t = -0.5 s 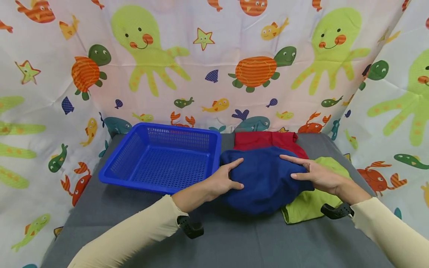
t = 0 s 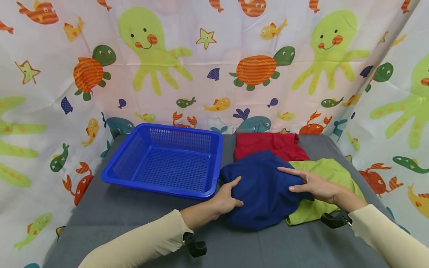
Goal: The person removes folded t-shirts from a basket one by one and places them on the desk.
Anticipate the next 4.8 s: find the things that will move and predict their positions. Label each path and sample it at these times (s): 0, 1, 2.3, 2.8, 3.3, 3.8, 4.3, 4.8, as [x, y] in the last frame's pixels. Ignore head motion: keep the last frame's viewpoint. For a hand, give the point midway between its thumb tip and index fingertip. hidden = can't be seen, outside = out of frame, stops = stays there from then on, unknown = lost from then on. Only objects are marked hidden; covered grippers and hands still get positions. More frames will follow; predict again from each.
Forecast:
left hand: [244, 187] [239, 187] [229, 200] [210, 204] [196, 203] [183, 201] [174, 188] [167, 167]
right hand: [283, 176] [285, 181] [297, 177] [302, 172] [296, 168] [288, 167] [281, 167] [268, 163]

